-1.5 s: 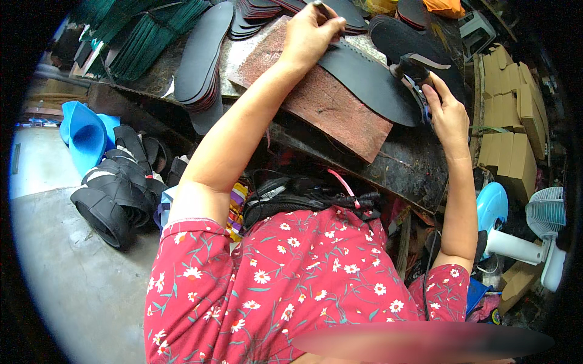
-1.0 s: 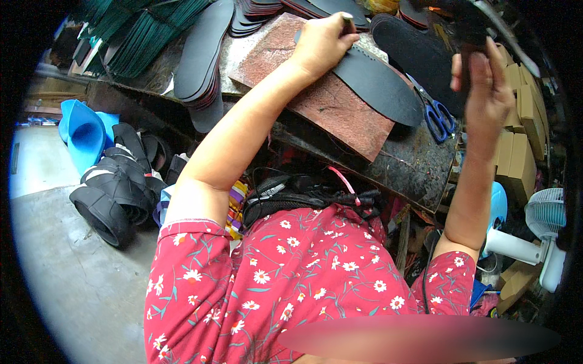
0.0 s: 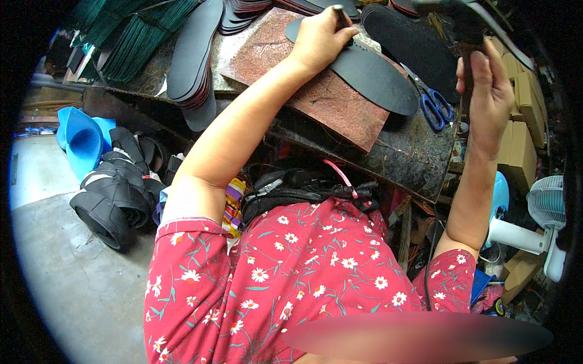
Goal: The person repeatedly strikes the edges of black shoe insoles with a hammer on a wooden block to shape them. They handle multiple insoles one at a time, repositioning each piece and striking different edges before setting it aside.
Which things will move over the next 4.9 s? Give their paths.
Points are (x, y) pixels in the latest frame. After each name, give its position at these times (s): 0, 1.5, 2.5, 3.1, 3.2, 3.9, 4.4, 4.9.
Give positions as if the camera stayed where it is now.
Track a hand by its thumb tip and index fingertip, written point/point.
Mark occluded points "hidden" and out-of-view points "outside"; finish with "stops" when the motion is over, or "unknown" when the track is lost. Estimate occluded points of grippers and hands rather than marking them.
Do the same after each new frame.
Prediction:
claw hammer: (470, 35) (447, 33) (445, 38) (411, 61) (412, 61) (425, 46) (420, 48) (425, 46)
metal hole punch: (343, 21) (329, 18) (334, 19) (319, 9) (325, 18) (327, 17) (342, 21) (331, 18)
left hand: (352, 28)/(344, 23) (343, 24)/(335, 22) (349, 24)/(343, 25) (336, 12)/(332, 15) (339, 18)/(332, 18) (343, 19)/(338, 20) (355, 27)/(347, 25) (348, 25)/(336, 21)
right hand: (467, 57)/(465, 35) (455, 52)/(456, 31) (450, 56)/(449, 38) (419, 69)/(422, 59) (417, 69)/(421, 60) (432, 57)/(431, 44) (422, 61)/(424, 49) (436, 61)/(436, 48)

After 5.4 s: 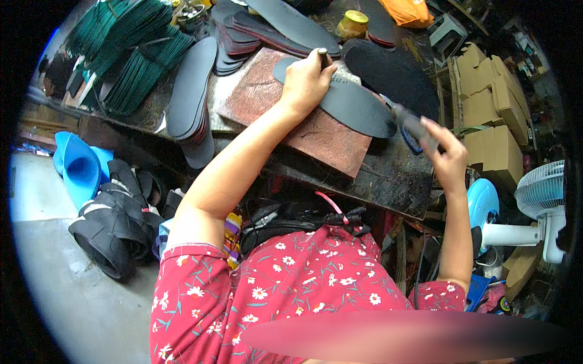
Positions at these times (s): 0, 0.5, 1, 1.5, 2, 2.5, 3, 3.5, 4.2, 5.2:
claw hammer: (419, 132) (413, 149) (407, 167) stops
metal hole punch: (324, 61) (316, 60) (275, 42) (300, 51) (298, 52) (302, 53) (304, 54) (299, 58) (302, 57) (256, 62)
black shoe insole: (342, 98) (339, 98) outside (303, 27) stops
black shoe insole: hidden hidden hidden hidden hidden hidden hidden hidden (414, 75) (314, 90)
stack of black red-edged insoles: (394, 76) (394, 76) (394, 76) (385, 74) (390, 73) (408, 57) (418, 95) (416, 92) (410, 95) (413, 89)
left hand: (336, 67)/(326, 61) (329, 62)/(324, 61) (290, 35)/(283, 37) (314, 51)/(309, 52) (314, 53)/(309, 53) (315, 54)/(311, 53) (316, 55)/(311, 53) (313, 57)/(308, 58) (312, 56)/(309, 57) (267, 58)/(264, 59)
right hand: (421, 140)/(423, 122) (370, 147)/(361, 108) (348, 37)/(339, 15) (372, 62)/(367, 40) (414, 99)/(427, 70) (458, 74)/(451, 56) (417, 61)/(408, 42) (419, 111)/(428, 104) (411, 103)/(420, 100) (363, 125)/(359, 100)

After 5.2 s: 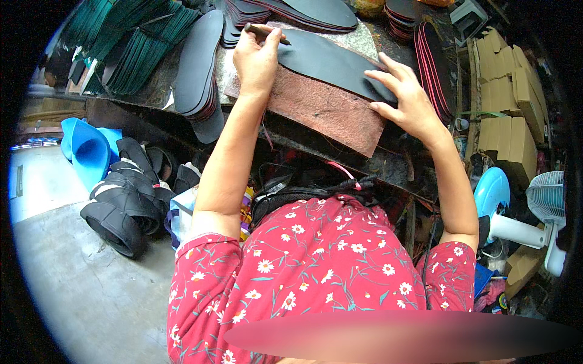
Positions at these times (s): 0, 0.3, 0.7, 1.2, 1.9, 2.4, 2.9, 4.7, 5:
claw hammer: (415, 146) (423, 149) (450, 124) (407, 65) (404, 70) (409, 56) (473, 61) (425, 72) (414, 68)
metal hole punch: (265, 34) (294, 30) (312, 32) (320, 30) (325, 29) (358, 37) (354, 37) (345, 30) (326, 30)
left hand: (278, 29)/(274, 30) (310, 30)/(306, 29) (328, 31)/(322, 31) (336, 32)/(329, 31) (337, 30)/(333, 31) (358, 40)/(350, 36) (362, 45)/(354, 39) (366, 37)/(359, 33) (338, 33)/(333, 32)
right hand: (379, 101)/(375, 75) (423, 160)/(431, 139) (451, 141)/(450, 125) (414, 76)/(414, 57) (406, 82)/(409, 66) (418, 73)/(424, 50) (453, 79)/(462, 54) (429, 89)/(433, 74) (419, 82)/(423, 64)

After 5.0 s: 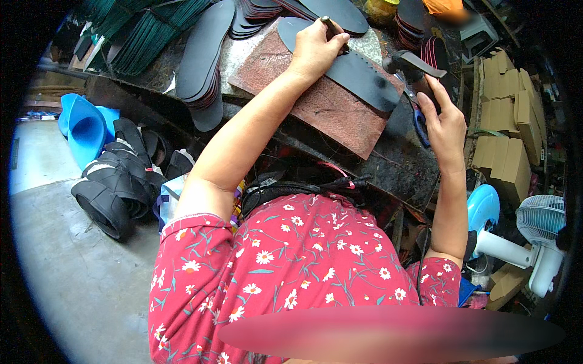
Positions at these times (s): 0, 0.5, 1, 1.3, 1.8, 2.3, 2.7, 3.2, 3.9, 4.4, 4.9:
claw hammer: (417, 79) (419, 66) (422, 71) (473, 78) (481, 85) (486, 96) (425, 86) (478, 68) (422, 74) (426, 79) (428, 80)
metal hole punch: (334, 32) (356, 36) (366, 45) (358, 41) (361, 43) (369, 49) (334, 24) (349, 35) (359, 39) (365, 43) (382, 58)
left hand: (347, 36)/(341, 35) (361, 44)/(357, 40) (370, 51)/(363, 45) (370, 48)/(363, 42) (372, 53)/(365, 45) (378, 59)/(372, 52) (352, 28)/(346, 28) (360, 45)/(352, 38) (367, 49)/(360, 44) (372, 53)/(365, 48) (377, 59)/(372, 51)
right hand: (421, 94)/(427, 76) (419, 84)/(426, 66) (421, 87)/(429, 70) (453, 98)/(462, 79) (458, 103)/(469, 81) (461, 111)/(472, 90) (429, 103)/(435, 87) (452, 87)/(461, 62) (421, 91)/(429, 75) (424, 97)/(432, 79) (428, 99)/(436, 81)

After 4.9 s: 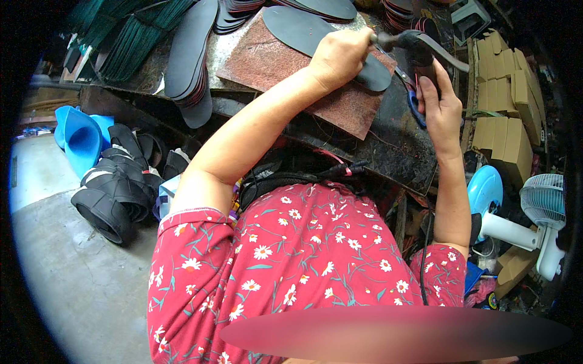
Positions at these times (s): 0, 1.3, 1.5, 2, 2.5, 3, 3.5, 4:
claw hammer: (421, 59) (394, 79) (395, 76) (396, 73) (465, 29) (462, 25) (443, 33) (438, 35)
metal hole punch: (372, 40) (296, 15) (340, 34) (312, 17) (319, 17) (329, 19) stops
left hand: (367, 41)/(361, 34) (314, 11)/(309, 12) (344, 26)/(345, 29) (326, 21)/(320, 20) (333, 23)/(324, 21) (342, 26)/(330, 20) stops
right hand: (422, 78)/(430, 60) (400, 97)/(405, 78) (403, 92)/(406, 73) (404, 89)/(407, 70) (457, 55)/(467, 25) (449, 51)/(456, 24) (440, 60)/(447, 37) (442, 62)/(446, 41)

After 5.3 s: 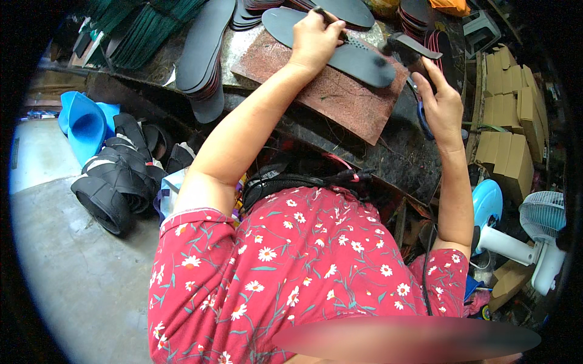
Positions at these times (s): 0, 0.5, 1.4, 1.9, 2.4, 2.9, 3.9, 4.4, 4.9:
claw hammer: (411, 59) (415, 51) (416, 54) (412, 134) (416, 142) stops
metal hole punch: (330, 21) (366, 34) (366, 35) (330, 22) (324, 30) (330, 27) (321, 20) (317, 20) (310, 29)
black shoe insole: (337, 52) (337, 52) (337, 52) (337, 52) outside outside stops
stack of black red-edged insoles: (439, 59) (439, 59) (439, 59) (439, 59) (439, 59) (440, 78) (439, 84) (440, 80) (442, 81)
left hand: (348, 24)/(341, 23) (365, 40)/(355, 36) (360, 40)/(354, 30) (348, 29)/(340, 26) (342, 28)/(336, 23) (344, 31)/(337, 28) (337, 22)/(331, 22) (333, 24)/(325, 23) (323, 28)/(317, 29)
right hand: (415, 74)/(421, 59) (414, 70)/(420, 52) (421, 76)/(426, 58) (412, 127)/(412, 106) (394, 31)/(392, 3) (430, 71)/(438, 65) (471, 102)/(479, 98) (448, 110)/(453, 107) (459, 114)/(464, 109)

